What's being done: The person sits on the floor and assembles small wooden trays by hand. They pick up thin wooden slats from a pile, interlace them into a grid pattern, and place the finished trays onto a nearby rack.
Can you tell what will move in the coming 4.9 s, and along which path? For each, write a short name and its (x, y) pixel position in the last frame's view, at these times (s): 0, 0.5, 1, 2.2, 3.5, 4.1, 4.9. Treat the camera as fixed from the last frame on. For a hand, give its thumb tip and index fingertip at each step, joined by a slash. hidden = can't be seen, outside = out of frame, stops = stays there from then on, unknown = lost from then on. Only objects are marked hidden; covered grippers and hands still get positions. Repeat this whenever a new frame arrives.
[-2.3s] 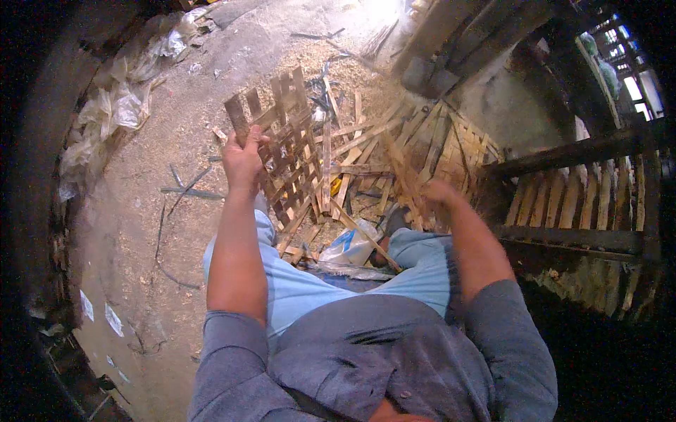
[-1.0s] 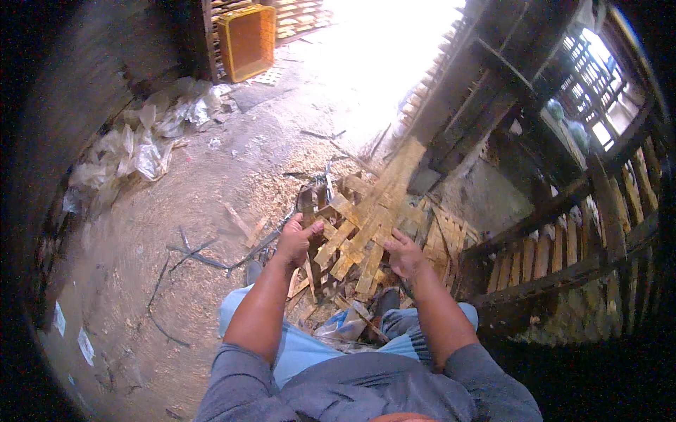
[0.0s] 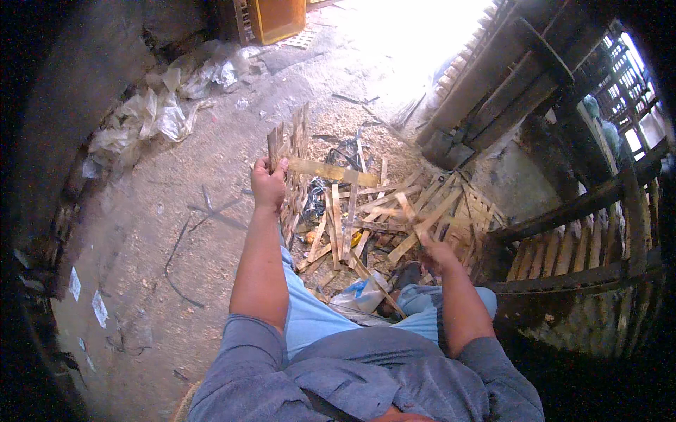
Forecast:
woven wooden lattice tray: (293, 174) (355, 194) (376, 213) (377, 232) (357, 239) (348, 188) (370, 177)
thin wooden slat: (332, 173) (384, 225) (485, 139) (444, 155) (419, 161) (391, 76) (416, 82)
left hand: (284, 159)/(280, 159) (352, 186)/(348, 181) (388, 163)/(389, 173) (382, 160)/(396, 165) (372, 115)/(369, 147) (318, 47)/(333, 74) (356, 205)/(337, 177)
right hand: (428, 242)/(429, 240) (385, 238)/(382, 231) (490, 142)/(483, 143) (464, 175)/(449, 159) (468, 169)/(454, 167) (453, 209)/(452, 189) (435, 223)/(442, 194)

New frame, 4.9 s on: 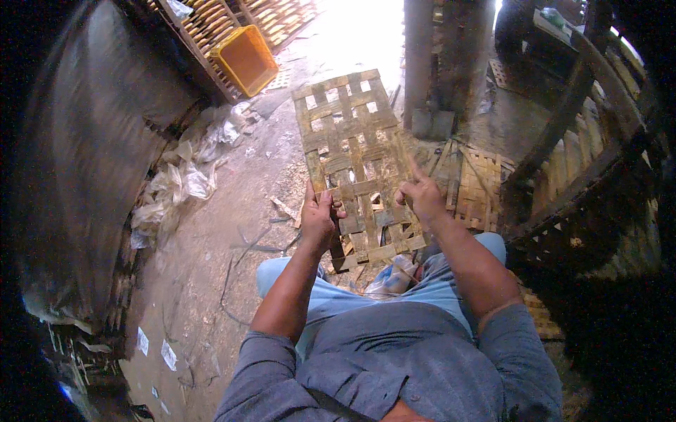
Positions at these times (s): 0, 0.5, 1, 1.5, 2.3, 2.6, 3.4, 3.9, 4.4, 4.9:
woven wooden lattice tray: (357, 169) (487, 116) hidden (549, 395) stops
thin wooden slat: (336, 82) outside hidden hidden hidden hidden hidden hidden hidden hidden
thin wooden slat: hidden hidden hidden hidden (493, 220) (493, 220) (493, 220) (493, 220) (485, 228) (464, 207)
thin wooden slat: hidden hidden hidden hidden (485, 174) (485, 174) (485, 174) (487, 177) (460, 182) (460, 182)
left hand: (329, 192)/(314, 176) (352, 181)/(352, 142) (348, 209)/(338, 200) (333, 199)/(335, 197) (330, 210)/(329, 213) (325, 222)/(323, 226) (337, 230)/(333, 231) (334, 233)/(330, 232) (327, 238)/(321, 236) (329, 233)/(325, 232)
right hand: (402, 185)/(406, 159) (542, 258)/(565, 226) unknown

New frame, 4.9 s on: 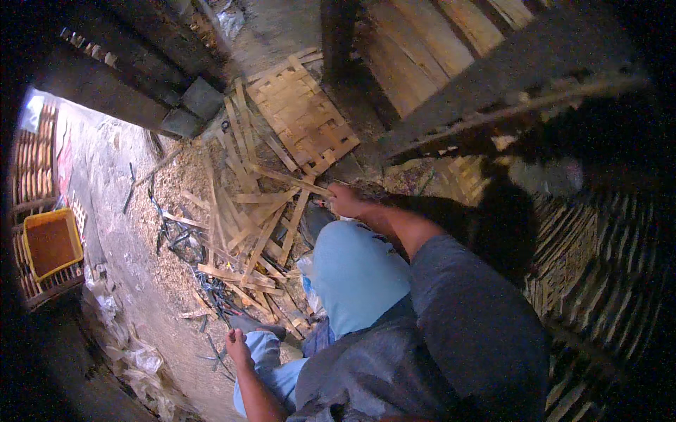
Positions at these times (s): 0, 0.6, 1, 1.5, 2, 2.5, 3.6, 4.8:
woven wooden lattice tray: (459, 179) (459, 179) (459, 179) (487, 175) (496, 170) (495, 173) (487, 174) (509, 176)
stack of woven wooden panels: (459, 183) (459, 183) (459, 183) (487, 179) (494, 171) (501, 179) (503, 183) (534, 207)
thin wooden slat: (290, 180) (320, 195) stops
left hand: (237, 330)/(234, 327) (226, 342)/(219, 339) (228, 350)/(217, 347) (228, 344)/(217, 341) (231, 338)/(223, 335) (236, 338)/(226, 334) stops
right hand: (326, 204)/(327, 195) (454, 203)/(457, 202) (460, 197)/(462, 193) (476, 192)/(478, 187) (463, 179)/(476, 176) (470, 177)/(480, 174) (457, 190)/(470, 168) (492, 185)/(506, 175)

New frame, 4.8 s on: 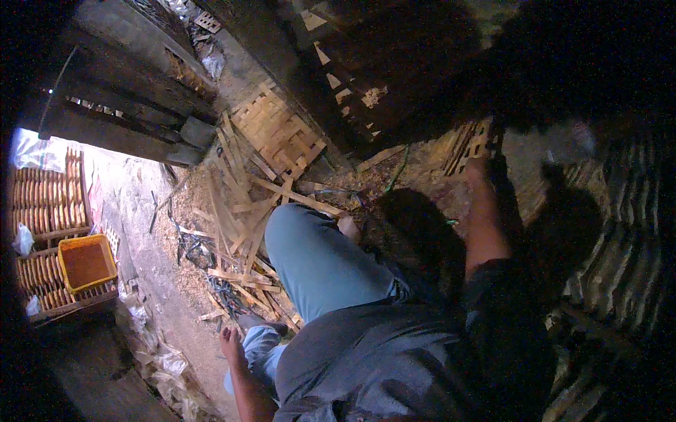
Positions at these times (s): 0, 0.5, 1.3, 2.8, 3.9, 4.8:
woven wooden lattice tray: (481, 145) (468, 148) (537, 127) (163, 287) (223, 288) (218, 293)
left hand: (233, 327)/(226, 325) (229, 315)/(224, 312) (207, 277)/(199, 268) (144, 345)/(145, 334) (193, 321)/(210, 319) (183, 325)/(184, 315)
right hand: (471, 160)/(487, 147) (475, 161)/(487, 148) (512, 176)/(531, 172) (234, 279)/(214, 267) (188, 266)/(202, 259) (158, 278)/(148, 264)

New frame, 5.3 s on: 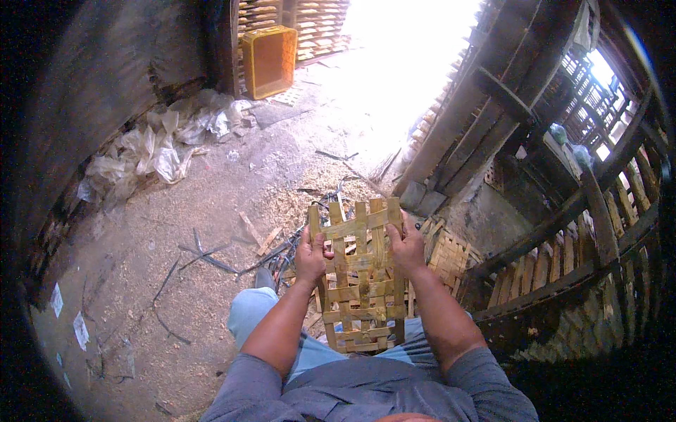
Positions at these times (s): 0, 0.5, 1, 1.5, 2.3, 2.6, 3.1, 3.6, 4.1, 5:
woven wooden lattice tray: (359, 274) (361, 275) (361, 279) (357, 281) (295, 220) (312, 225) (334, 236) (355, 259) (357, 250) (372, 271)
thin wooden slat: hidden hidden hidden hidden (382, 268) (385, 271) (411, 202) (401, 187) (404, 189) (387, 181)
left hand: (320, 234)/(318, 225) (325, 234)/(319, 228) (327, 235)/(323, 238) (325, 239)/(320, 242) (269, 213)/(263, 217) (285, 216)/(280, 218) (297, 213)/(302, 218) (343, 235)/(346, 235) (342, 232)/(344, 232) (332, 220)/(348, 221)
right hand: (391, 226)/(397, 209) (389, 221)/(396, 219) (386, 222)/(387, 225) (385, 231)/(385, 233) (384, 278)/(386, 277) (385, 283)/(388, 282) (411, 199)/(415, 191) (398, 178)/(402, 169) (396, 181)/(399, 170) (395, 187)/(385, 172)

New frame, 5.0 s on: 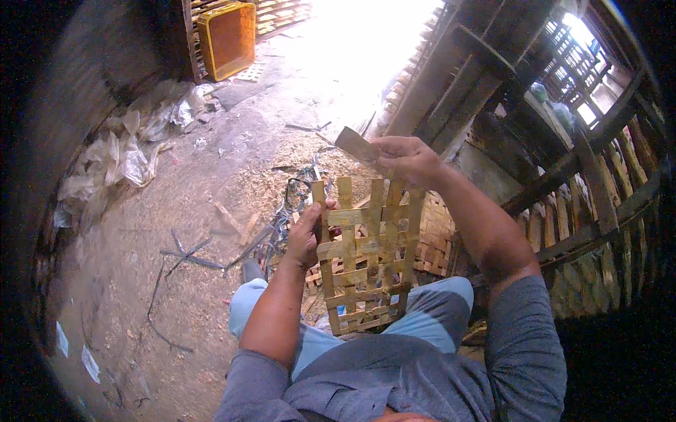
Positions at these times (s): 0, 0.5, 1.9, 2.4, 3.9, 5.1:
woven wooden lattice tray: (365, 255) (366, 258) (354, 238) (357, 256) (446, 211) (333, 226)
thin wooden slat: (372, 155) (364, 168) (353, 190) (357, 204) (489, 105) (313, 125)
left hand: (314, 205)/(332, 203) (317, 207)/(334, 203) (301, 204)/(311, 211) (301, 200)/(314, 219) (371, 247)/(373, 232) (285, 178)/(302, 176)
right hand: (381, 162)/(368, 146) (372, 175)/(361, 163) (416, 177)/(386, 184) (411, 196)/(385, 198) (470, 255)/(470, 221) (382, 242)/(376, 221)

